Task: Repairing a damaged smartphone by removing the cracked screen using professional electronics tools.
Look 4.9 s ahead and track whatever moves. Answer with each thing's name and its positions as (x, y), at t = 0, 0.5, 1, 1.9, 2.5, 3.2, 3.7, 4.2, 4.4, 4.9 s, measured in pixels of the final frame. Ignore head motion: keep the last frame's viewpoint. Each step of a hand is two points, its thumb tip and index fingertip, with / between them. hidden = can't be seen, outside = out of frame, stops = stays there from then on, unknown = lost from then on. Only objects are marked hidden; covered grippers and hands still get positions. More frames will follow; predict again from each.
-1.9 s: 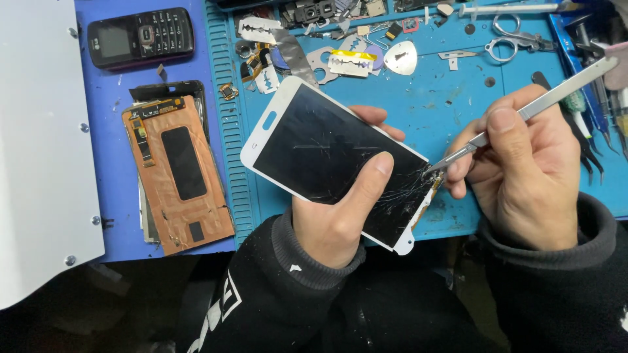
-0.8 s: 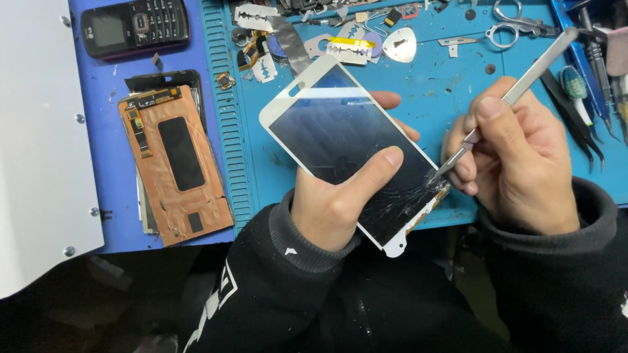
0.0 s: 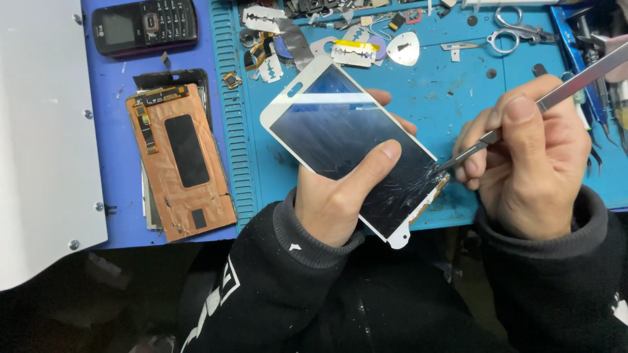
cracked smartphone screen with white bezel: (352, 149) (350, 147) (354, 148) (355, 148) (356, 152) (346, 151) (339, 153) stops
steel scalpel: (533, 109) (521, 102) (509, 105) (502, 106) (516, 102) (568, 118) (537, 186) (541, 189) (531, 194) (532, 193)
left hand: (393, 153)/(385, 101) (394, 151)/(382, 101) (397, 155)/(392, 110) (398, 154)/(392, 105) (396, 156)/(390, 104) (386, 148)/(368, 95) (380, 150)/(363, 100) stops
right hand: (516, 100)/(504, 112) (500, 99)/(490, 115) (490, 102)/(479, 123) (481, 107)/(472, 128) (495, 106)/(480, 127) (560, 108)/(542, 114) (494, 178)/(529, 165) (496, 179)/(543, 163) (485, 183)/(529, 174) (487, 182)/(531, 172)

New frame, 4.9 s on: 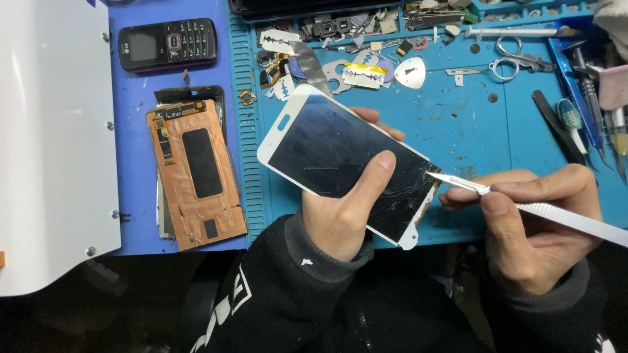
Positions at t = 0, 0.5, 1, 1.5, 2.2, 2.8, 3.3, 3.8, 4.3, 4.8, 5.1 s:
steel scalpel: (530, 206) (530, 206) (538, 204) (555, 205) (581, 253) (564, 177) (527, 157) (521, 153) (525, 155) (525, 149) (531, 143)
left hand: (388, 164)/(374, 117) (387, 162)/(372, 116) (389, 162)/(372, 115) (377, 154)/(354, 110) (379, 154)/(348, 108) (380, 149)/(353, 104) (376, 144)/(347, 102) (375, 145)/(350, 103) (375, 146)/(350, 104) stops
right hand: (488, 194)/(529, 186) (486, 192)/(529, 184) (493, 188)/(536, 178) (495, 179)/(537, 171) (513, 220)/(526, 224) (579, 174)/(569, 167) (521, 146)/(521, 144) (516, 145)/(517, 142) (520, 151)/(515, 145) (510, 154)/(506, 148) (515, 141)/(508, 139)

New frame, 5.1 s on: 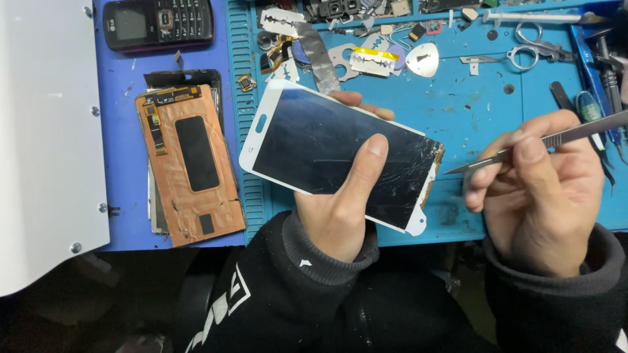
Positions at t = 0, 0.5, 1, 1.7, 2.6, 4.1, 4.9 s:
steel scalpel: (547, 142) (545, 160) (542, 154) (546, 152) (545, 159) (546, 160) (550, 155)
right hand: (530, 140)/(520, 136) (520, 155)/(534, 148) (504, 150)/(521, 138) (515, 148)/(529, 136) (508, 162)/(520, 147) (508, 153)/(531, 141) (510, 152)/(529, 138)

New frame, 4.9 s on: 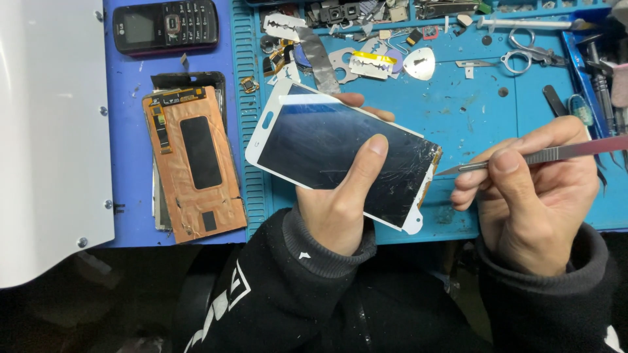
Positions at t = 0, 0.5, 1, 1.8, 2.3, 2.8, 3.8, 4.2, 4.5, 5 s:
steel scalpel: (545, 156) (544, 155) (543, 153) (544, 158) (547, 166) (544, 159) (545, 155) (541, 157) (552, 166) (498, 243)
right hand: (507, 153)/(525, 139) (504, 152)/(523, 137) (504, 154)/(522, 139) (504, 154)/(523, 140) (503, 152)/(538, 145) (503, 154)/(525, 141) (506, 156)/(520, 141) (505, 162)/(518, 145) (520, 158)/(542, 151) (471, 214)/(510, 214)

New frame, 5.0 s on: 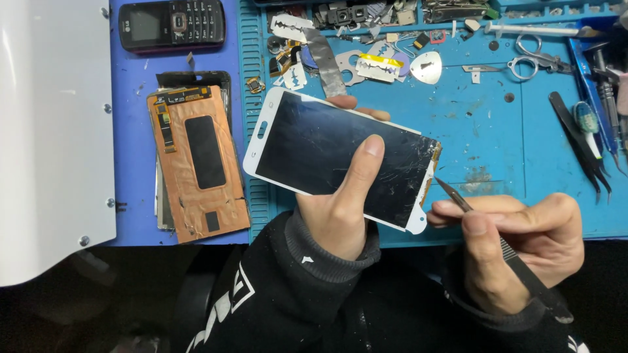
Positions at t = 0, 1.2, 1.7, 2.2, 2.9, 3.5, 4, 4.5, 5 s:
steel scalpel: (503, 248) (506, 257) (513, 247) (516, 247) (511, 242) (510, 256) (519, 237) (513, 225) (540, 167)
left hand: (376, 149)/(351, 102) (381, 151)/(357, 108) (398, 164)/(379, 122) (371, 146)/(344, 102) (375, 148)/(346, 104) (378, 151)/(354, 108) (367, 143)/(339, 102) stops
right hand: (476, 218)/(516, 218) (457, 218)/(496, 217) (472, 211)/(516, 215) (476, 217)/(501, 205) (476, 210)/(508, 208) (456, 211)/(479, 204) (470, 206)/(490, 192) (488, 206)/(511, 183) (512, 159)/(519, 150)

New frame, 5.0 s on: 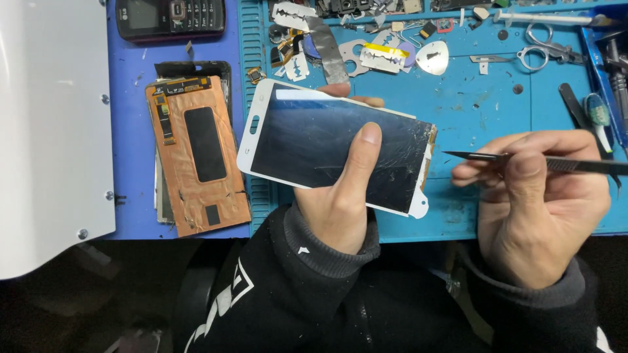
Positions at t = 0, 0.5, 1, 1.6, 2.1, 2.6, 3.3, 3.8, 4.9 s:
cracked smartphone screen with white bezel: (337, 147) (342, 145) (341, 145) (344, 144) (344, 144) (362, 152) (340, 144) stops
steel scalpel: (549, 164) (540, 157) (543, 159) (537, 157) (539, 160) (531, 170) (536, 158) stops
left hand: (373, 134)/(345, 91) (380, 132)/(347, 88) (384, 135)/(345, 90) (387, 136)/(357, 92) (387, 138)/(358, 91) (406, 151)/(392, 106) (382, 133)/(346, 89) stops
right hand: (521, 155)/(528, 146) (524, 146)/(513, 141) (527, 149)/(517, 144) (513, 150)/(506, 146) (515, 161)/(507, 149) (500, 172)/(500, 159) (510, 155)/(507, 148) (508, 152)/(507, 145) (508, 160)/(504, 150)

